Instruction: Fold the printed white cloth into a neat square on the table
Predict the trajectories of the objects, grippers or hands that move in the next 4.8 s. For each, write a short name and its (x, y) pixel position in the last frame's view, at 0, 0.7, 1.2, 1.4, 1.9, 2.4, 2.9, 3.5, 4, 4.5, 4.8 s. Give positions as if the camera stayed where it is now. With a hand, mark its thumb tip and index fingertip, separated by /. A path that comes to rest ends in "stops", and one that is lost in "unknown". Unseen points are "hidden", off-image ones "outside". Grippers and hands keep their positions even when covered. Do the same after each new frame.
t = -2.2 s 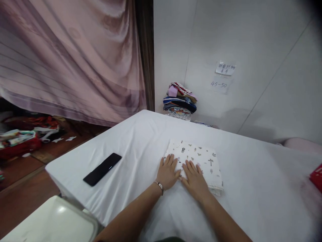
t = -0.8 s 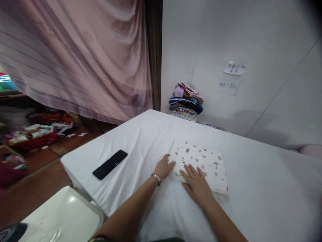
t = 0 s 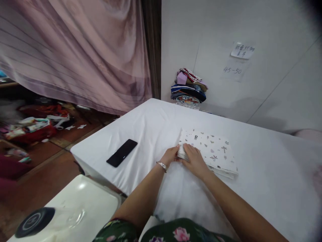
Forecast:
left hand: (180, 144)/(183, 151) (181, 148)/(183, 151) (182, 155)/(183, 153) (181, 156)/(181, 151) (183, 156)/(179, 146) (184, 152)/(180, 145) (185, 151)/(180, 145) (185, 152)/(178, 143) (185, 152)/(178, 143) (183, 154)/(177, 143) (180, 157)/(178, 145)
right hand: (182, 159)/(182, 145) (183, 155)/(183, 146) (187, 156)/(184, 144) (188, 155)/(187, 144) (186, 156)/(181, 148) (187, 157)/(181, 148) (187, 158)/(184, 146) (237, 166)/(236, 159) (233, 164)/(237, 172) (230, 163)/(235, 165) (230, 171)/(233, 168)

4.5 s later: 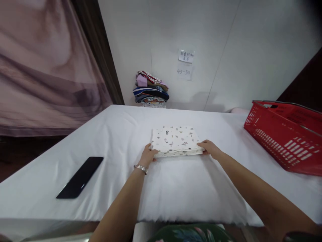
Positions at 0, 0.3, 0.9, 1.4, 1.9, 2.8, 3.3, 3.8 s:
left hand: (159, 151)/(151, 144) (156, 154)/(152, 144) (166, 143)/(162, 136) (162, 143)/(159, 137) (157, 143)/(151, 141) (160, 142)/(156, 136) (193, 156)/(195, 141) (190, 147)/(191, 138)
right hand: (197, 143)/(200, 144) (198, 150)/(200, 147) (184, 139)/(187, 132) (191, 133)/(194, 130) (190, 134)/(194, 134) (196, 144)/(198, 141) (201, 138)/(196, 138) (204, 137)/(199, 136)

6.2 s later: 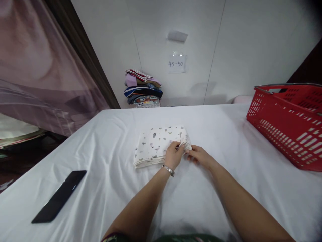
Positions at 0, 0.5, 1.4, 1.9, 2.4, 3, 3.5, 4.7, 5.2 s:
left hand: (183, 146)/(183, 146) (182, 143)/(181, 147) (183, 149)/(183, 144) (187, 153)/(184, 141) (182, 148)/(181, 141) (182, 147)/(181, 141) (181, 148)/(181, 142) (182, 148)/(183, 144) (181, 145)/(181, 146)
right hand: (186, 151)/(185, 152) (185, 151)/(184, 151) (189, 146)/(186, 151) (190, 143)/(186, 151) (188, 146)/(189, 152) (190, 149)/(192, 155) (190, 151)/(192, 152) (184, 149)/(183, 149) (185, 149)/(185, 151)

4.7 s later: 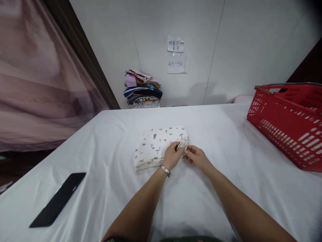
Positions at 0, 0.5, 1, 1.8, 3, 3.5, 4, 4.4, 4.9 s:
left hand: (182, 148)/(183, 145) (182, 145)/(182, 147) (184, 147)/(183, 149) (184, 148)/(184, 148) (185, 148)/(185, 150) (185, 148)/(185, 150) (185, 150)/(187, 152) (187, 152)/(187, 153) (189, 151)/(190, 151)
right hand: (185, 150)/(184, 150) (186, 150)/(186, 151) (186, 150)/(187, 151) (187, 150)/(187, 151) (188, 146)/(187, 150) (189, 151)/(189, 152) (191, 146)/(188, 151) (190, 149)/(188, 152) (190, 152)/(190, 153)

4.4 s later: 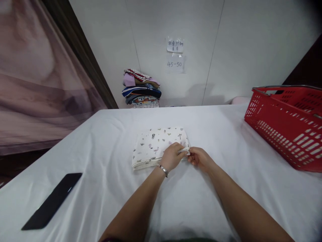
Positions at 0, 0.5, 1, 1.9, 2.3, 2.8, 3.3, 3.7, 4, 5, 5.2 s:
left hand: (186, 152)/(185, 154) (187, 152)/(188, 152) (188, 154)/(188, 154) (184, 160)/(188, 152) (184, 159)/(187, 152) (175, 159)/(179, 152) (144, 166)/(150, 158) (141, 167)/(148, 160) stops
right hand: (188, 150)/(187, 152) (189, 152)/(188, 154) (188, 149)/(188, 154) (188, 150)/(191, 157) (188, 151)/(191, 157) (188, 151)/(192, 158) (188, 151)/(190, 150) (188, 152)/(191, 148) (189, 153)/(191, 149) (189, 152)/(191, 149) (188, 154)/(191, 152)

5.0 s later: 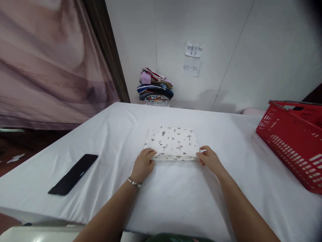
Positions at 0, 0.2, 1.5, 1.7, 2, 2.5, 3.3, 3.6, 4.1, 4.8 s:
printed white cloth: (172, 143) (172, 144) (172, 143) (172, 143) (172, 143) (172, 143) (174, 144) (174, 145) (170, 154) (172, 154)
left hand: (150, 160)/(157, 153) (152, 160)/(157, 153) (157, 150)/(155, 142) (157, 150)/(155, 143) (157, 150)/(155, 143) (157, 151)/(156, 143) (146, 143)/(143, 140) (150, 147)/(145, 140) (143, 148)/(141, 142) (144, 148)/(144, 143)
right hand: (197, 153)/(199, 150) (196, 154)/(199, 153) (188, 162)/(188, 149) (188, 163)/(187, 150) (183, 152)/(185, 140) (183, 142)/(186, 135) (191, 140)/(194, 142) (191, 142)/(192, 142) (195, 145)/(198, 138) (174, 140)/(177, 133)

